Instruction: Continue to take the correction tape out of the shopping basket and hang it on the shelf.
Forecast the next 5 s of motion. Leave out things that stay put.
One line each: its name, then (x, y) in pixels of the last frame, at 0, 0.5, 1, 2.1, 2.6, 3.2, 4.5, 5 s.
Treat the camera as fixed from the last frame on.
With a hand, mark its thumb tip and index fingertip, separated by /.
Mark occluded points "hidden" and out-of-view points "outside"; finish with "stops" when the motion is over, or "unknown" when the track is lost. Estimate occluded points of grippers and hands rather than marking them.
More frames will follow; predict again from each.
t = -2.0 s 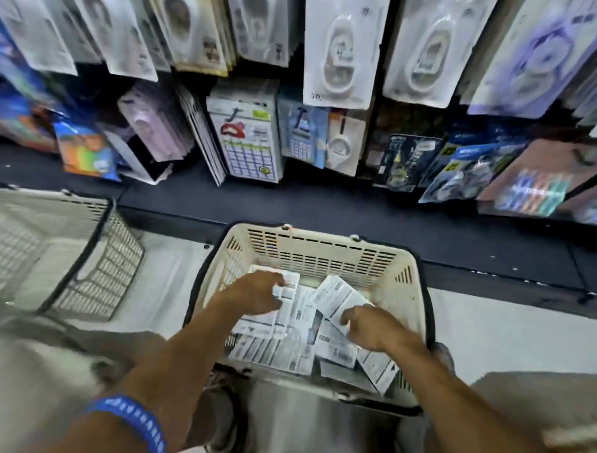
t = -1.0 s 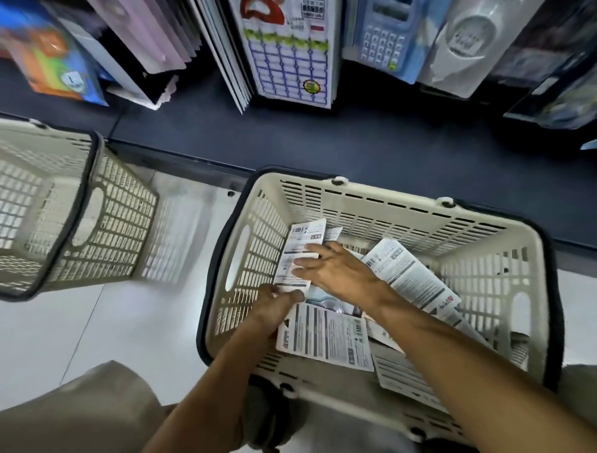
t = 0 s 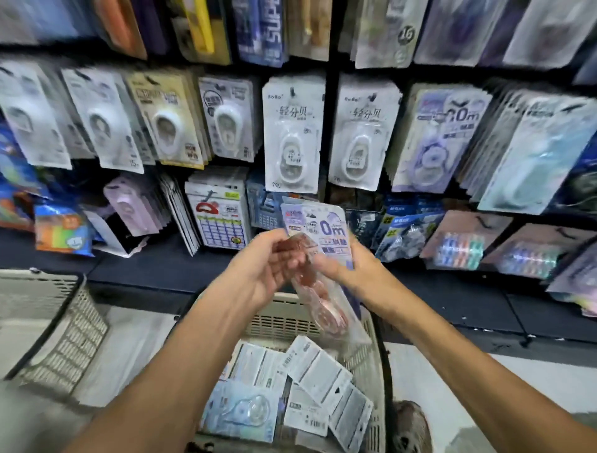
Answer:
pink correction tape pack: (325, 304) (372, 209) (400, 175) (417, 145) hidden hidden hidden hidden
purple 30m correction tape pack: (320, 245) (323, 211) (359, 176) (476, 148) (461, 112) hidden hidden hidden
light blue 30m correction tape pack: hidden hidden (310, 181) (325, 149) (365, 154) (455, 158) hidden hidden
teal correction tape pack: (241, 409) hidden hidden hidden hidden hidden (247, 401) (252, 406)
lavender correction tape pack: hidden hidden hidden hidden hidden hidden (251, 356) (238, 353)
left hand: (289, 239)/(297, 246) (353, 173)/(326, 153) (352, 199)/(340, 155) (338, 141)/(330, 125) (376, 155)/(369, 141) (335, 178)/(327, 140) (239, 409)/(226, 399) (242, 412)/(218, 397)
right hand: (310, 260)/(308, 234) (374, 202)/(373, 170) (420, 149)/(415, 144) (482, 166)/(488, 147) (393, 170)/(412, 151) (468, 167)/(477, 131) (278, 373)/(270, 345) (255, 367)/(255, 361)

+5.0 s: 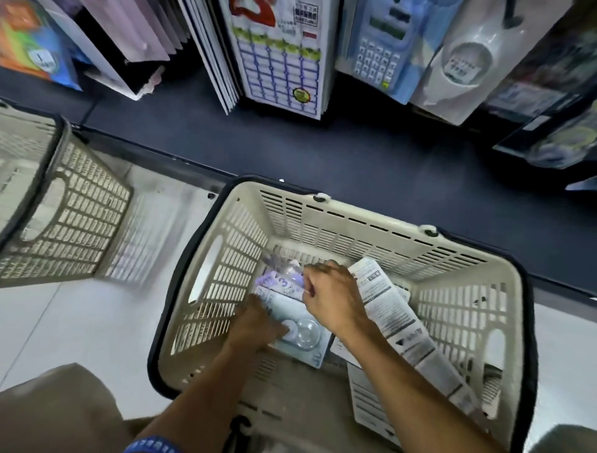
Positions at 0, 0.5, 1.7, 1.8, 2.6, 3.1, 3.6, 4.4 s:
purple 30m correction tape pack: hidden (284, 285) (303, 351) (305, 352) outside hidden hidden hidden
teal correction tape pack: (297, 329) (307, 349) (308, 311) (315, 315) outside hidden hidden hidden
lavender correction tape pack: (285, 273) (279, 307) hidden hidden (550, 187) hidden hidden hidden
left hand: (284, 328)/(257, 301) (256, 288)/(277, 306) (312, 311)/(310, 309) (311, 309)/(308, 310) unknown
right hand: (307, 296)/(307, 289) (322, 325)/(320, 325) (308, 361)/(319, 311) (308, 362)/(315, 301) unknown

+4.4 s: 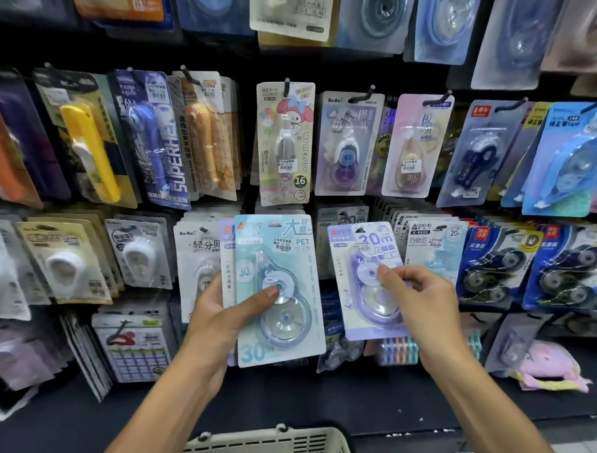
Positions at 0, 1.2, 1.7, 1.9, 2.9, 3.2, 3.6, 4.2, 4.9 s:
teal correction tape pack: (278, 290) hidden (326, 240) (326, 240) hidden hidden hidden hidden hidden
lavender correction tape pack: (229, 280) (346, 277) (351, 250) (351, 250) (351, 250) (351, 250) (351, 250) (351, 250) hidden
pink correction tape pack: outside outside outside outside outside outside outside outside (355, 277)
purple 30m correction tape pack: hidden hidden hidden outside outside outside outside outside (238, 376)
light blue 30m correction tape pack: hidden hidden outside outside outside outside outside outside (236, 318)
left hand: (276, 300)/(264, 271) (300, 292)/(283, 271) (270, 351)/(266, 333) outside outside outside outside outside (253, 363)/(250, 318)
right hand: (379, 263)/(381, 269) (352, 287)/(367, 264) (354, 320)/(365, 301) outside outside outside outside outside (380, 293)/(372, 299)

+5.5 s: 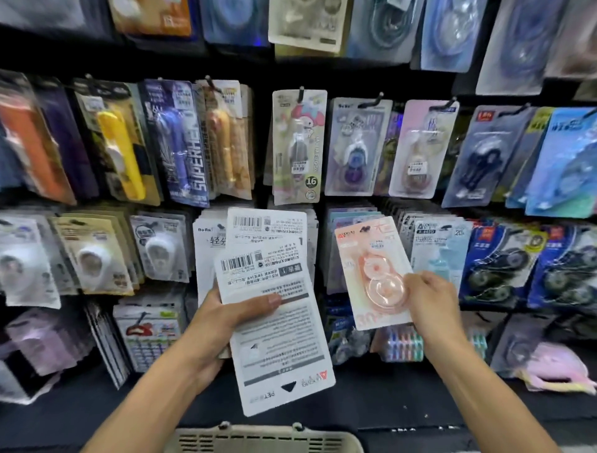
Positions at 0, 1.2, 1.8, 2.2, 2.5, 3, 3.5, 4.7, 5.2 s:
pink correction tape pack: (376, 273) (333, 259) (333, 259) (333, 259) hidden hidden hidden hidden hidden
purple 30m correction tape pack: (276, 327) (315, 328) (375, 283) (365, 258) (358, 254) hidden hidden hidden hidden
light blue 30m correction tape pack: (268, 227) (258, 288) (272, 286) (292, 276) (348, 326) (378, 275) (383, 241) hidden hidden
pink correction tape pack: hidden (254, 387) (285, 362) (275, 359) (281, 305) (266, 298) (349, 268) (375, 276) (373, 272)
left hand: (280, 315)/(277, 285) (284, 315)/(287, 298) (278, 293)/(280, 279) (302, 316)/(290, 277) (275, 321)/(282, 293) (264, 294)/(262, 274) (330, 311)/(342, 284) (257, 308)/(252, 265) (255, 310)/(250, 265)
right hand: (407, 275)/(402, 278) (333, 292)/(326, 290) (381, 272)/(376, 255) (374, 257)/(363, 274) (362, 317)/(347, 295) (387, 287)/(386, 268) (329, 295)/(339, 271) (385, 297)/(388, 278) (379, 289)/(380, 281)

